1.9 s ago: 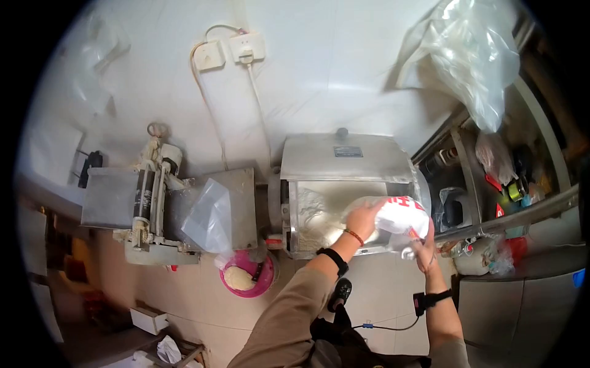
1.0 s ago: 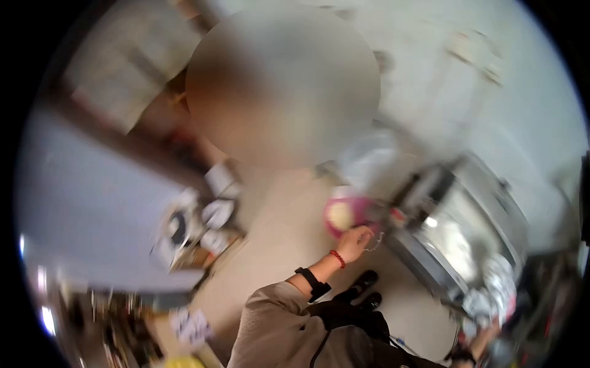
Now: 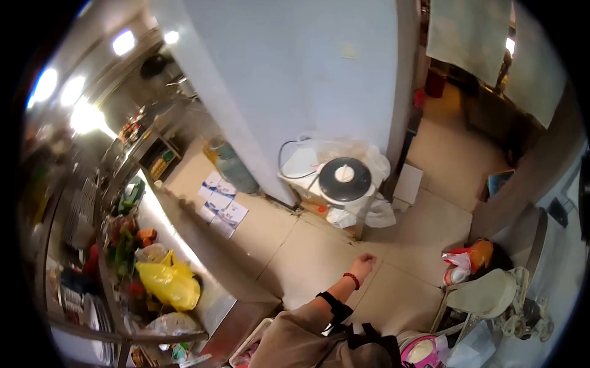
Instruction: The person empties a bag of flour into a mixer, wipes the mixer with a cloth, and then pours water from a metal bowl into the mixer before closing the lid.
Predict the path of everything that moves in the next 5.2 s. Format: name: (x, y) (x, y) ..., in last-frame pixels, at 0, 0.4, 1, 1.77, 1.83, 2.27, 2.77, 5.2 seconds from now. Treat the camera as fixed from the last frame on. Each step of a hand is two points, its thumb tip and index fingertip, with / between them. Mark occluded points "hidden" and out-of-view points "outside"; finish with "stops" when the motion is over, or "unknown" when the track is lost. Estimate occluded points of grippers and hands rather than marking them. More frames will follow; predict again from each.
white flour bag with red print: (514, 323) (532, 222) (516, 151) (498, 114) (498, 117) (459, 85) hidden hidden
crumpled white tissue: hidden (521, 250) (515, 166) (500, 123) (501, 126) hidden hidden (470, 82)
left hand: (372, 260)/(375, 259) (375, 186)/(375, 190) (436, 129)/(437, 130) (424, 113)/(424, 113) (420, 120)/(420, 119) (424, 108)/(423, 111) unknown
right hand: (499, 325)/(498, 320) (531, 244)/(528, 240) (520, 161)/(517, 159) (505, 120)/(504, 119) (504, 123)/(503, 121) (468, 86)/(467, 86) unknown

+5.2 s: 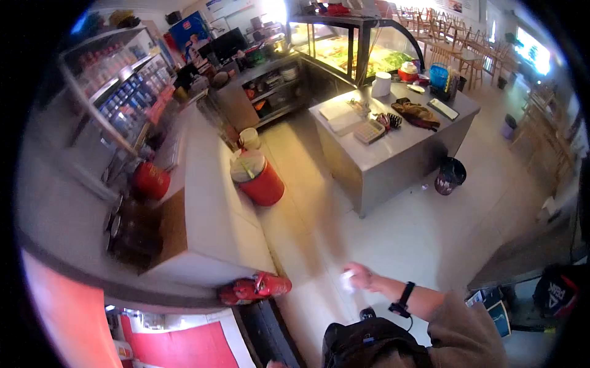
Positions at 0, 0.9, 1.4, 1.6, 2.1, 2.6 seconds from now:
crumpled white tissue: (348, 281) (248, 137) (252, 122) (258, 109) (253, 85) (262, 63)
left hand: (288, 353)/(287, 355) (249, 137)/(251, 137) (251, 124)/(252, 124) (255, 108)/(257, 109) (252, 85)/(253, 85) (261, 63)/(263, 63)
right hand: (336, 280)/(329, 272) (367, 100)/(372, 100) (382, 129)/(386, 131) (381, 126)/(383, 128) (369, 76)/(370, 77) (299, 18)/(300, 17)

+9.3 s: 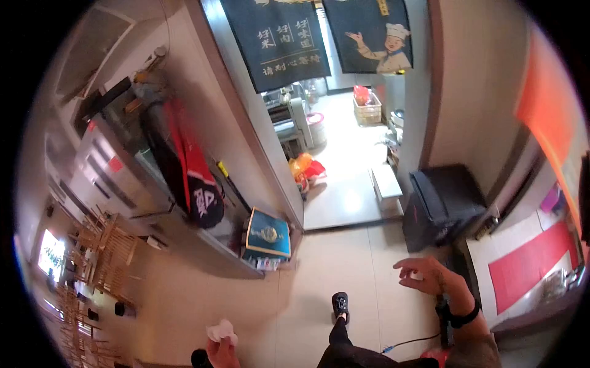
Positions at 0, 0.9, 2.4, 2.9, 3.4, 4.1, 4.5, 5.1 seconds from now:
crumpled white tissue: (222, 332) (312, 106) (320, 56) (325, 54) (329, 56) (318, 58) (321, 60) (313, 53)
left hand: (227, 337)/(222, 326) (311, 107)/(311, 106) (320, 59)/(320, 59) (315, 59)/(315, 59) (304, 63)/(304, 65) (309, 62)/(309, 62) (318, 56)/(317, 57) (318, 57)/(315, 60)
right hand: (405, 283)/(400, 268) (362, 99)/(364, 100) (321, 55)/(319, 53) (325, 55)/(325, 54) (329, 55)/(329, 57) (318, 58)/(318, 58) (319, 60)/(319, 60) (313, 53)/(311, 53)

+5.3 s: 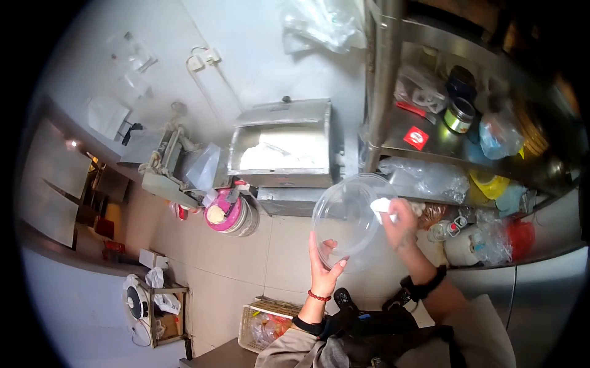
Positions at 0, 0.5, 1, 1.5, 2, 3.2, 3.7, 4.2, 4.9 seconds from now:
crumpled white tissue: (382, 208) (278, 239) (268, 175) (234, 131) (223, 182) hidden (297, 158) (295, 156) (296, 152)
clear plastic bowl: (355, 221) (285, 206) (262, 163) (218, 144) (199, 154) (285, 131) (290, 137) (287, 143) (284, 145)
left hand: (346, 262)/(314, 235) (271, 249)/(248, 221) (251, 197)/(222, 177) (213, 187)/(192, 162) (190, 192)/(173, 166) (221, 171)/(218, 171) (215, 175)/(215, 172) (210, 182)/(210, 181) (212, 181)/(212, 181)
right hand: (386, 217)/(390, 202) (291, 235)/(277, 236) (273, 181)/(268, 181) (238, 144)/(232, 138) (223, 197)/(222, 195) (300, 144)/(301, 118) (299, 147)/(309, 126) (294, 146)/(306, 132) (291, 143)/(299, 134)

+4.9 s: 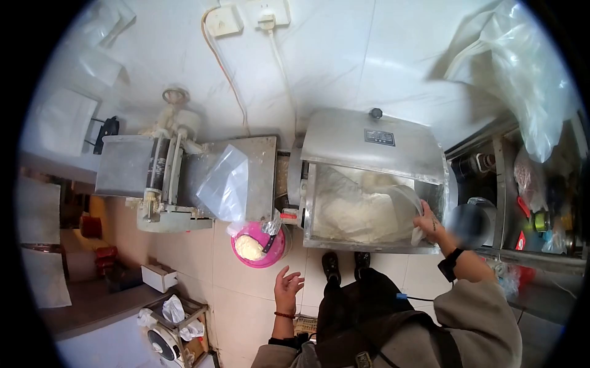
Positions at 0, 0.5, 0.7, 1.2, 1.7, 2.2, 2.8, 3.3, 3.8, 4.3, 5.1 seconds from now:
crumpled white tissue: (417, 236) (418, 233) (412, 231) (408, 231) (405, 223) (419, 232) (430, 246) (417, 258) (396, 275) (388, 290) (454, 247)
clear plastic bowl: (395, 213) (393, 213) (388, 212) (384, 211) (380, 210) (388, 211) (395, 215) (389, 217) (382, 219) (393, 227) (396, 227)
left hand: (295, 278)/(288, 268) (298, 281)/(290, 272) (299, 282)/(292, 274) (301, 284)/(294, 276) (301, 287)/(294, 280) (299, 289)/(291, 281) (304, 284)/(296, 274) (309, 284)/(301, 272) (387, 279)/(378, 256) (380, 273)/(372, 246) (374, 266)/(364, 232)
right hand: (412, 221)/(415, 201) (413, 221)/(416, 201) (410, 219)/(412, 201) (407, 219)/(408, 201) (404, 214)/(406, 199) (414, 220)/(409, 206) (428, 236)/(418, 220) (419, 250)/(412, 236) (400, 263)/(396, 240) (390, 276)/(389, 255) (451, 256)/(450, 241)

